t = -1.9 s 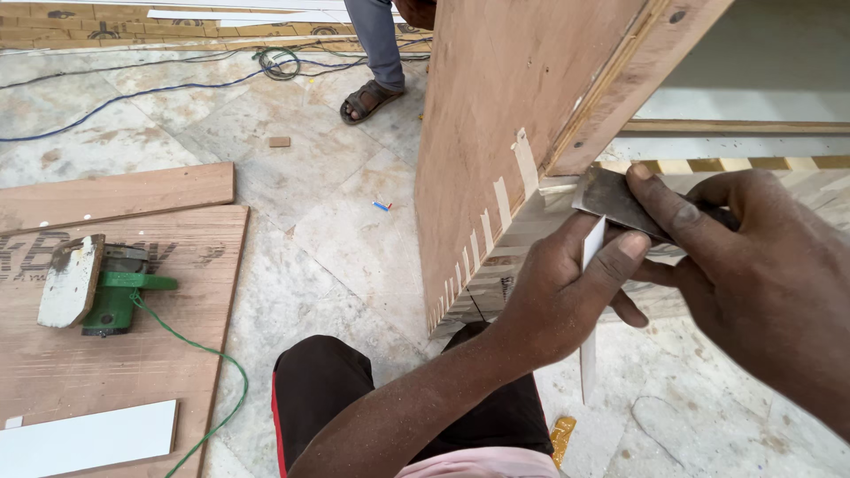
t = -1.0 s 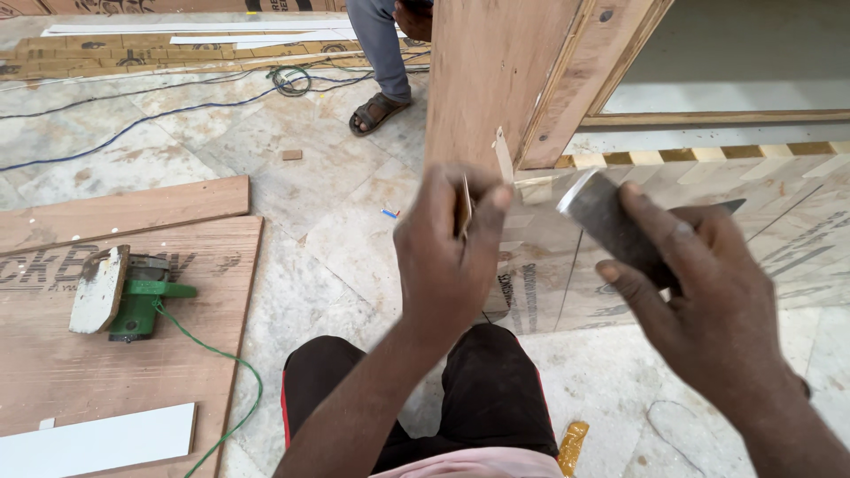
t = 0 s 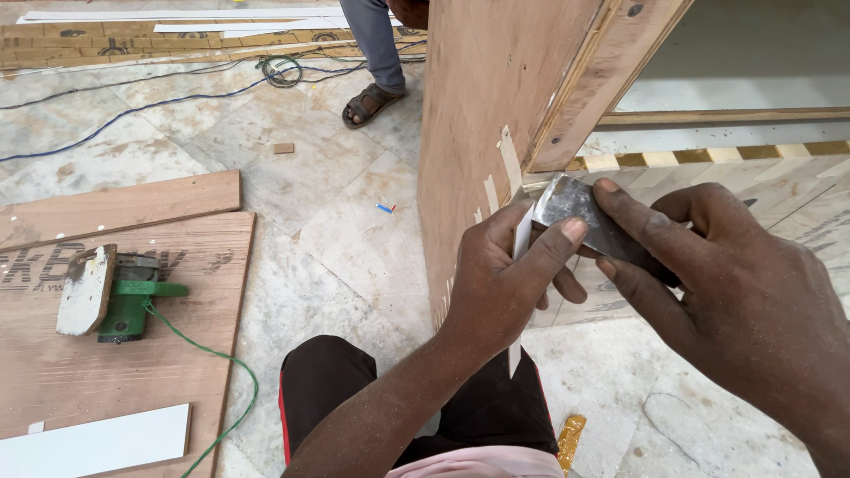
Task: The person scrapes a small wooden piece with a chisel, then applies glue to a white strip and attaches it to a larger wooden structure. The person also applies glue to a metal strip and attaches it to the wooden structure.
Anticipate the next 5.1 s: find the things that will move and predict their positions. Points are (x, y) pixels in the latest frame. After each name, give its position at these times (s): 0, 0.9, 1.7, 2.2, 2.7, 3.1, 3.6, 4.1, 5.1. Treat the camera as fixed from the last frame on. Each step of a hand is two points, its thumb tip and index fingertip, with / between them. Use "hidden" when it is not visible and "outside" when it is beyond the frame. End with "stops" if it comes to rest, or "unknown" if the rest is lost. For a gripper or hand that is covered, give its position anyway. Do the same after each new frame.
wide steel chisel with brown handle: (618, 239) (638, 247) (534, 278) (530, 280) (525, 252) (527, 272) (528, 267) (580, 246) (651, 236)
laminate strip with gold face and white back: (518, 281) (483, 194) (486, 215) (488, 227) (487, 220) (485, 224) (488, 228) (462, 196) (525, 294)
left hand: (572, 227)/(581, 225) (546, 196)/(486, 146) (534, 212)/(506, 218) (530, 216)/(510, 225) (531, 209)/(506, 221) (528, 213)/(505, 229) (532, 214)/(506, 227) (513, 166)/(496, 167) (594, 257)/(595, 248)
right hand: (616, 274)/(615, 198) (620, 256)/(636, 247) (538, 243)/(535, 241) (532, 245)/(525, 241) (525, 232)/(520, 230) (530, 245)/(521, 249) (530, 239)/(527, 245) (587, 220)/(587, 223) (611, 270)/(629, 192)

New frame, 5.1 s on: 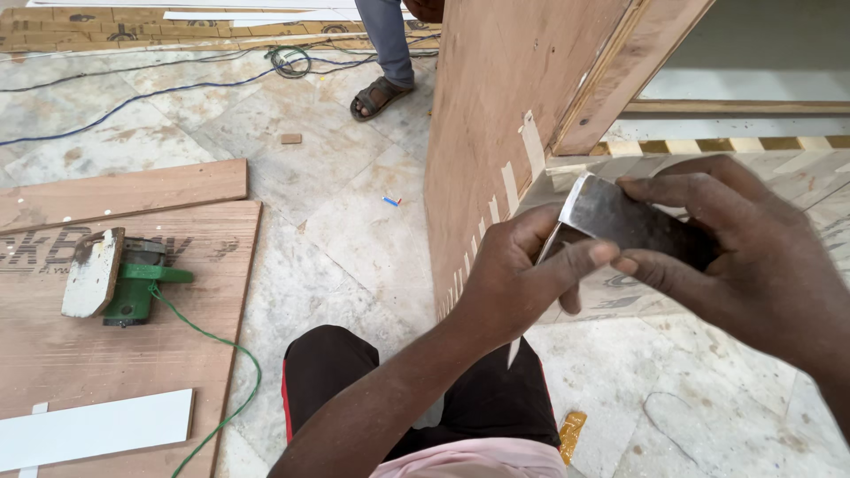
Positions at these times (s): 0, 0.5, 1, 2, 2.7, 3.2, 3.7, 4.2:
wide steel chisel with brown handle: (664, 235) (678, 206) (676, 205) (673, 198) (746, 205) (777, 56) (793, 46) outside
laminate strip with gold face and white back: (534, 289) (560, 243) (564, 247) (562, 243) (517, 146) (460, 158) (493, 145) (590, 67)
left hand: (607, 254)/(607, 245) (619, 224)/(622, 216) (619, 225)/(625, 224) (603, 219)/(612, 227) (581, 150)/(522, 146) (511, 157)/(485, 161) (539, 135)/(518, 139) outside
right hand: (622, 269)/(644, 190) (643, 239)/(651, 163) (646, 240)/(655, 170) (638, 232)/(643, 161) (671, 224)/(737, 163) (727, 88)/(749, 25) (708, 61)/(723, 27) (548, 161)/(576, 144)

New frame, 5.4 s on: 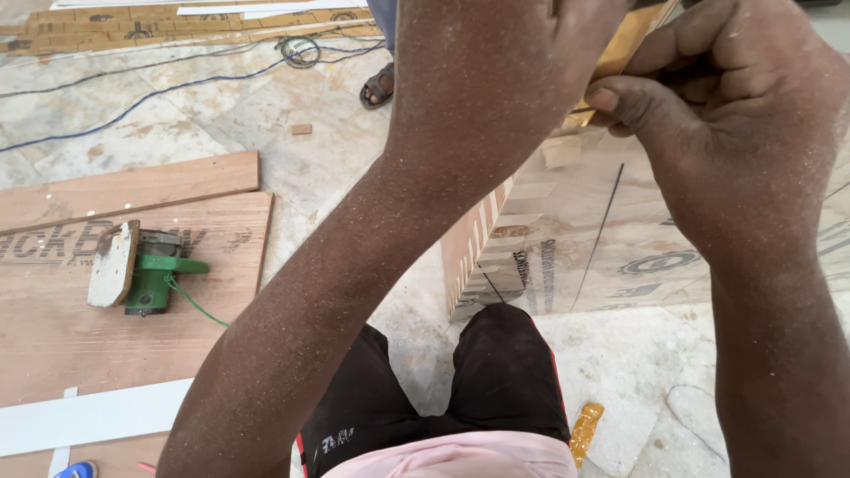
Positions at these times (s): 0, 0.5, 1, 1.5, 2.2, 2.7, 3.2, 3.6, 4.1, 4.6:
laminate strip with gold face and white back: (627, 40) (609, 44) (585, 56) (591, 59) (587, 56) (594, 55) (584, 73) (586, 36) (579, 18) outside
right hand: (619, 79)/(654, 82) (627, 89)/(648, 73) (618, 95)/(632, 76) (610, 95)/(624, 76) (594, 96)/(612, 66) (577, 89)/(595, 73) (587, 99)/(612, 53) (652, 60)/(649, 57) (602, 125)/(623, 124) (559, 135)/(601, 123)

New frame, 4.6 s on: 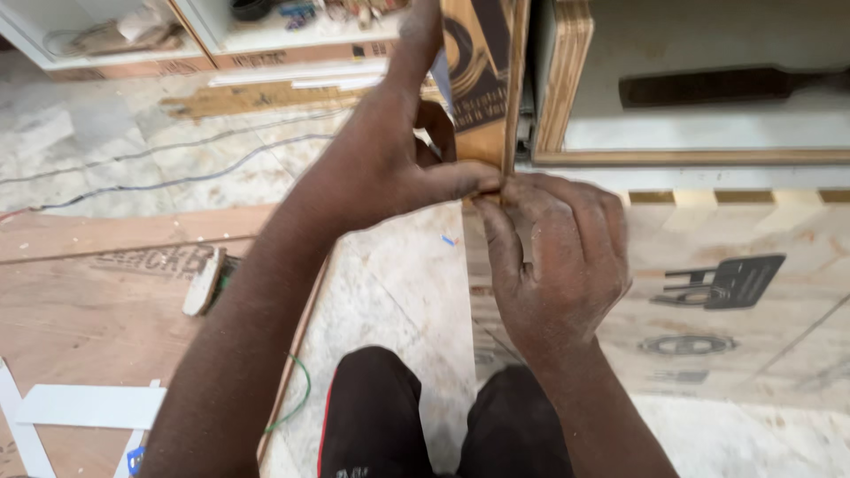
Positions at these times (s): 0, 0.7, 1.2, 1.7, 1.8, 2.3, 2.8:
laminate strip with gold face and white back: (478, 73) (496, 54) (485, 64) (505, 71) (507, 71) (530, 72) (592, 78)
left hand: (491, 176)/outside (525, 90)/outside outside (538, 11)/outside (538, 9)/outside (553, 24)/outside (594, 71)/outside
right hand: (489, 204)/(518, 198) (499, 200)/(538, 201) (495, 207)/(534, 201) (504, 210)/(543, 199) (503, 210)/(543, 200) (515, 213)/(546, 207) (542, 212)/(580, 209)

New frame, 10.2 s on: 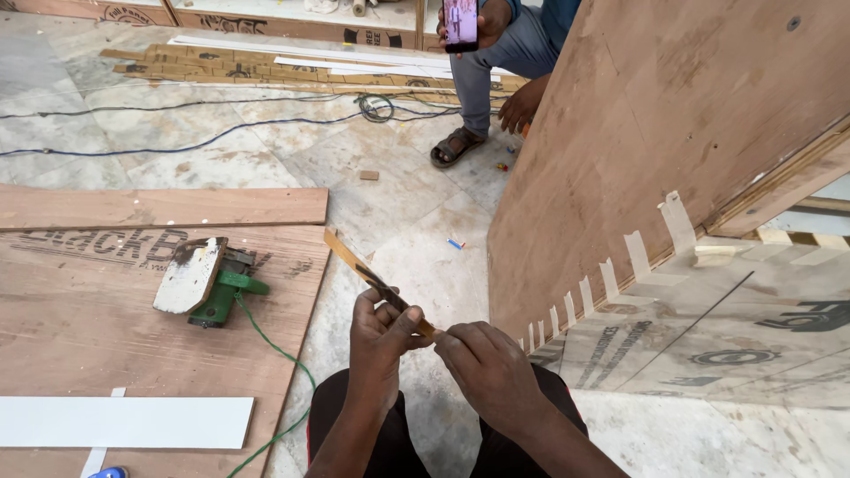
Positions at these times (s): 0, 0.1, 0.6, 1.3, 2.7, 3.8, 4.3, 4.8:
laminate strip with gold face and white back: (381, 287) (381, 285) (383, 289) (375, 283) (375, 316) (405, 326) (411, 386) (425, 390)
left hand: (414, 307)/(399, 293) (410, 306)/(399, 296) (386, 294)/(411, 291) (381, 295)/(407, 290) (401, 301)/(401, 300) (468, 364)/(461, 343) (440, 347)/(448, 326) (442, 333)/(454, 317)
right hand: (442, 355)/(443, 338) (444, 361)/(441, 344) (428, 372)/(434, 359) (419, 357)/(433, 341) (463, 295)/(469, 285) (451, 312)/(458, 307) (449, 329)/(452, 315) (446, 326)/(452, 317)

